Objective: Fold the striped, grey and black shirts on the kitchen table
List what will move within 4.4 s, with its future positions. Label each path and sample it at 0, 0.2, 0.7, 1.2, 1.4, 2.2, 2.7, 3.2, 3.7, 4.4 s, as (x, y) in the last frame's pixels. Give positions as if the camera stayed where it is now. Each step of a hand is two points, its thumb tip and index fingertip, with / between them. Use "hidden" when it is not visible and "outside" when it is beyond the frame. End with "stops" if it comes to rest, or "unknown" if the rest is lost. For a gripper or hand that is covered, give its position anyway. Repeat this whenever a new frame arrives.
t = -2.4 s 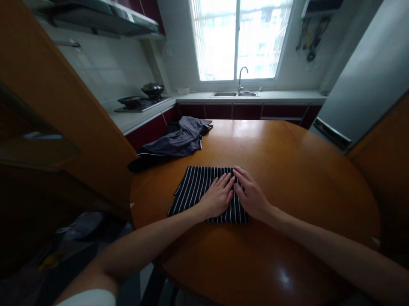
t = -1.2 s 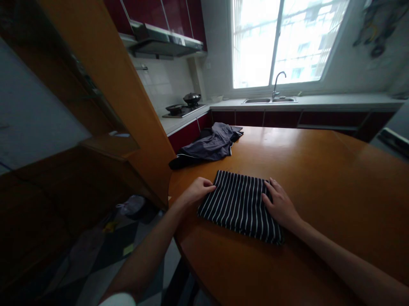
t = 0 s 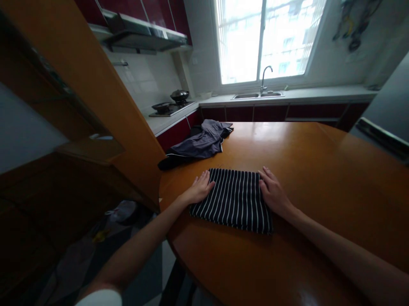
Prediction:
black and white striped shirt: (233, 197) (233, 197) (233, 197) (233, 197) (233, 197) (233, 198) (233, 197) (233, 197) (231, 195) (290, 177)
left hand: (213, 181)/(210, 171) (224, 177)/(225, 165) (221, 171)/(223, 164) (204, 183)/(202, 187) (203, 187)/(203, 186) (201, 196)/(202, 194) (207, 189)/(204, 186) (205, 187)/(206, 178) (212, 185)/(208, 169) (265, 169)/(263, 159)
right hand: (260, 180)/(256, 169) (249, 185)/(243, 173) (233, 231)/(225, 207) (222, 216)/(216, 208) (200, 222)/(201, 209) (197, 213)/(196, 214) (192, 230)/(191, 215) (270, 194)/(267, 188) (260, 195)/(266, 190) (326, 179)/(328, 174)

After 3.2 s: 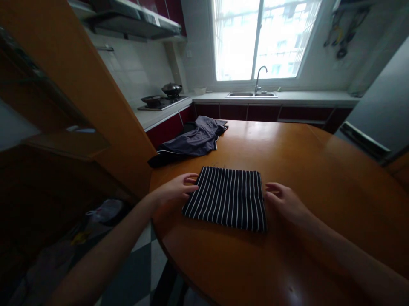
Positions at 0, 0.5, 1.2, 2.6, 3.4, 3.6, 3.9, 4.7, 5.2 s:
black and white striped shirt: (228, 196) (226, 194) (282, 176) (337, 160) (348, 160) stops
left hand: (199, 186)/(200, 177) (207, 184)/(202, 168) (259, 168)/(257, 158) unknown
right hand: (265, 192)/(262, 186) (255, 193)/(260, 188) (315, 178)/(317, 173) (371, 161)/(373, 159) (352, 152)/(359, 149) (353, 147)/(358, 145) (361, 160)/(374, 159) (263, 170)/(267, 160) (249, 166)/(250, 157)

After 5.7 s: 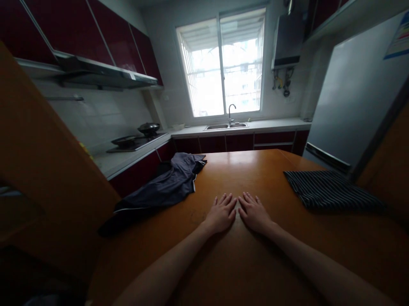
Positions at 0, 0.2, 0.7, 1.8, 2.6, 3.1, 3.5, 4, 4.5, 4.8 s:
grey polo shirt: (173, 181) (173, 181) (173, 181) (171, 184) (207, 210) (215, 208) (215, 209) (224, 212) (233, 220) (234, 222)
left hand: (236, 211)/(238, 199) (236, 210)/(238, 199) (221, 199)/(222, 192) (195, 187)/(196, 188) (250, 222)/(251, 226) (213, 200)/(214, 192) (211, 196)/(213, 191) (218, 202)/(213, 194) (232, 205)/(233, 191) (235, 205)/(237, 200)

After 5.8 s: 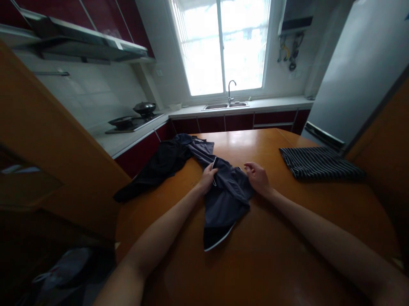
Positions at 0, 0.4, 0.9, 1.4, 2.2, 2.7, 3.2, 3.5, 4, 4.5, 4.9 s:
grey polo shirt: (225, 189) (213, 183) (213, 185) (225, 180) (232, 180) stops
left hand: (220, 169)/(222, 164) (184, 175)/(184, 170) (197, 178)/(200, 170) (208, 184)/(211, 173) (202, 251)/(223, 223) (206, 236)/(215, 218) (207, 223)/(210, 218) (210, 218)/(211, 219) (217, 204)/(217, 202) (219, 216)/(221, 211) (210, 228)/(210, 226)
right hand: (247, 168)/(243, 168) (241, 177)/(241, 173) (245, 176)/(241, 169) (278, 176)/(273, 172) (263, 238)/(248, 219) (258, 224)/(249, 221) (260, 222)/(254, 221) (260, 222)/(254, 222) (255, 225)/(250, 225) (243, 214)/(235, 205) (251, 229)/(252, 227)

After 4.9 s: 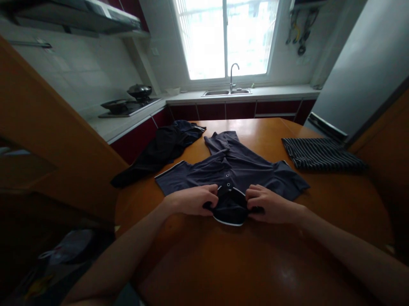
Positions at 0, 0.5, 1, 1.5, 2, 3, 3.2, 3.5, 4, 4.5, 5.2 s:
grey polo shirt: (231, 167) (231, 167) (232, 167) (232, 167) (232, 167) (231, 168) (232, 168) (231, 172) (232, 183) stops
left hand: (210, 214)/(210, 212) (203, 215)/(202, 216) (221, 224)/(222, 211) (231, 214)/(238, 211) (230, 216)/(234, 216) (219, 208)/(219, 203) (213, 212)/(213, 209) (204, 225)/(203, 225) (222, 182)/(221, 185) (231, 145)/(227, 145) (204, 137)/(203, 134)
right hand: (251, 216)/(251, 214) (253, 216)/(255, 218) (246, 218)/(244, 210) (246, 212)/(244, 213) (247, 218)/(243, 218) (243, 202)/(238, 198) (244, 208)/(244, 207) (252, 221)/(253, 222) (248, 183)/(249, 187) (242, 141)/(243, 142) (252, 132)/(255, 133)

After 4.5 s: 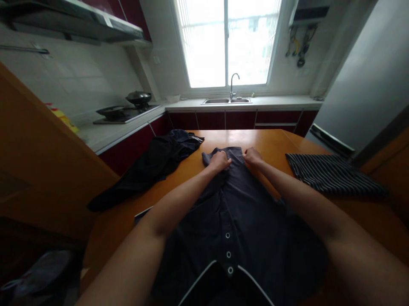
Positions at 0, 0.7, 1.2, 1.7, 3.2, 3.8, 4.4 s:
grey polo shirt: (233, 206) (231, 202) (235, 191) stops
left hand: (231, 160)/(226, 159) (202, 150)/(201, 147) (206, 144)/(206, 141) (231, 153)/(230, 148) (222, 170)/(226, 162) (184, 189)/(177, 194) (182, 232)/(191, 218)
right hand: (243, 155)/(244, 156) (254, 145)/(257, 146) (270, 144)/(269, 143) (241, 153)/(242, 148) (248, 162)/(247, 154) (256, 204)/(251, 192) (275, 229)/(265, 221)

